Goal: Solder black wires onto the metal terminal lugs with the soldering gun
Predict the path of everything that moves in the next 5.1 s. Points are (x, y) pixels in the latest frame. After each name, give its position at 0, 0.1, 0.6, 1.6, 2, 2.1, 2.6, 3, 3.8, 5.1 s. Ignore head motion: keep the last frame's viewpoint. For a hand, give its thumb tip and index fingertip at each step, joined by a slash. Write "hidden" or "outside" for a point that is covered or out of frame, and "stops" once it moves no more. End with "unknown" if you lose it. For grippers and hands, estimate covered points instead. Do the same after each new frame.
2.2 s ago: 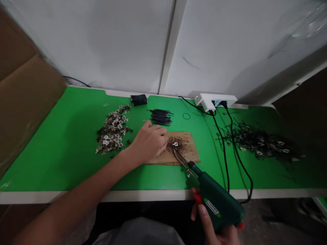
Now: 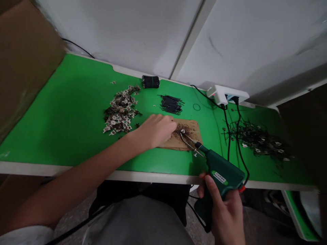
green soldering gun: (221, 173) (222, 172) (222, 172) (218, 170) (218, 171) (219, 172) (217, 181) (230, 189) (250, 158) (270, 171)
left hand: (168, 128)/(167, 131) (167, 129)/(167, 131) (173, 129)/(171, 132) (174, 131)/(172, 133) (174, 131)/(172, 132) (174, 130)/(172, 132) (174, 130)/(171, 134) (174, 130)/(172, 134) (174, 130)/(173, 132) (185, 113)/(189, 114)
right hand: (206, 175)/(205, 174) (206, 175)/(205, 176) (207, 175)/(205, 171) (208, 172)/(203, 170) (208, 173)/(201, 172) (207, 174)/(202, 173) (197, 179)/(199, 185) (209, 184)/(215, 183) (236, 156)/(242, 158) (248, 170)/(260, 169)

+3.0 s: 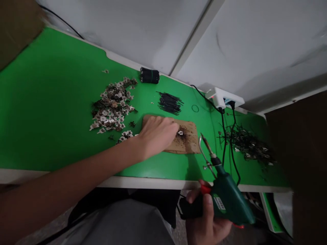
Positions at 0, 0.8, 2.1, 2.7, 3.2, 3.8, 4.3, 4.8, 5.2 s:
green soldering gun: (227, 197) (248, 166) (266, 179) (258, 172) (258, 168) (256, 166) stops
left hand: (172, 131)/(169, 135) (172, 131)/(170, 133) (184, 114)/(188, 115) (168, 101)/(166, 108) (168, 122)/(166, 126) (164, 105)/(164, 110) (148, 98)/(155, 98) (128, 108)/(134, 112) (151, 117)/(153, 120)
right hand: (206, 191)/(211, 190) (235, 162)/(239, 164) (245, 177)/(255, 176) (241, 170)/(253, 169) (238, 169)/(254, 170) (238, 167)/(253, 167) stops

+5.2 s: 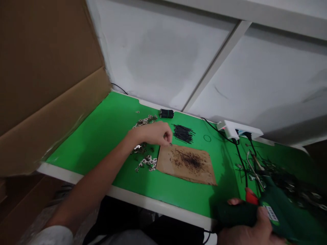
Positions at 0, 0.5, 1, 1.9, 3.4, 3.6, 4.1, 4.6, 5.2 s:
green soldering gun: (276, 208) (277, 209) (278, 210) hidden (231, 215) (233, 213) (232, 210) stops
metal terminal lug: (170, 144) hidden hidden (192, 159) stops
left hand: (166, 145)/(167, 148) (183, 160)/(186, 159) (191, 166)/(193, 168) (190, 158)/(187, 155) (181, 153)/(180, 156) stops

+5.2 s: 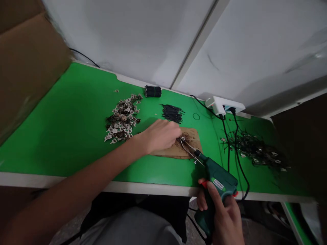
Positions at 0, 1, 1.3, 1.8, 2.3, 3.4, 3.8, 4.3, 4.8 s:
green soldering gun: (219, 179) (218, 180) (219, 180) (218, 185) hidden hidden (276, 188) (266, 176) (261, 173)
metal terminal lug: (183, 139) (183, 139) (183, 139) (183, 139) (183, 139) (205, 143) hidden hidden hidden
short black wire: (180, 137) (181, 138) (181, 138) (181, 138) (181, 138) (202, 142) hidden hidden hidden
left hand: (173, 135)/(171, 138) (174, 135)/(171, 139) (174, 135)/(171, 139) (174, 135)/(171, 138) (174, 135)/(171, 139) (199, 138)/(195, 140) (225, 141)/(228, 142) (167, 119)/(167, 120) (170, 117)/(172, 119)
right hand: (208, 182)/(203, 181) (208, 182)/(200, 180) (207, 183)/(201, 180) (202, 184)/(198, 196) unknown

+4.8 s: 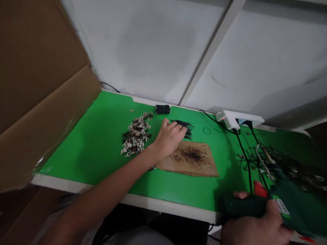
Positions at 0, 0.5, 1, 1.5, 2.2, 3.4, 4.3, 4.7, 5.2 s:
green soldering gun: (289, 200) (284, 198) (285, 199) (288, 199) (287, 199) (287, 201) (267, 219) (237, 210) (236, 208)
left hand: (179, 132)/(181, 134) (176, 133)/(180, 133) (175, 151)/(177, 154) (154, 131)/(158, 132) (147, 134)/(150, 137) (188, 152)/(185, 152) (189, 154)/(184, 152) (180, 152)/(177, 153) (176, 150)/(175, 153)
right hand: (262, 200)/(282, 203) (259, 200)/(282, 206) (261, 200)/(281, 205) (261, 201)/(283, 207) (261, 199)/(284, 206) (263, 195)/(281, 201) (243, 213)/(246, 212) (217, 208)/(219, 212) (217, 208)/(219, 212)

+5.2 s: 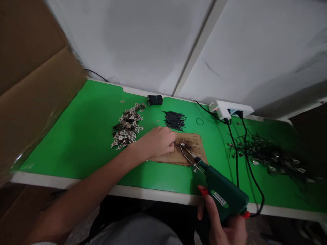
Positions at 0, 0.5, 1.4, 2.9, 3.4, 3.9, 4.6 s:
right hand: (206, 193)/(208, 196) (207, 193)/(210, 194) (210, 190)/(209, 189) (210, 188)/(206, 188) (209, 187)/(206, 188) (206, 190)/(206, 194) (200, 194)/(197, 209)

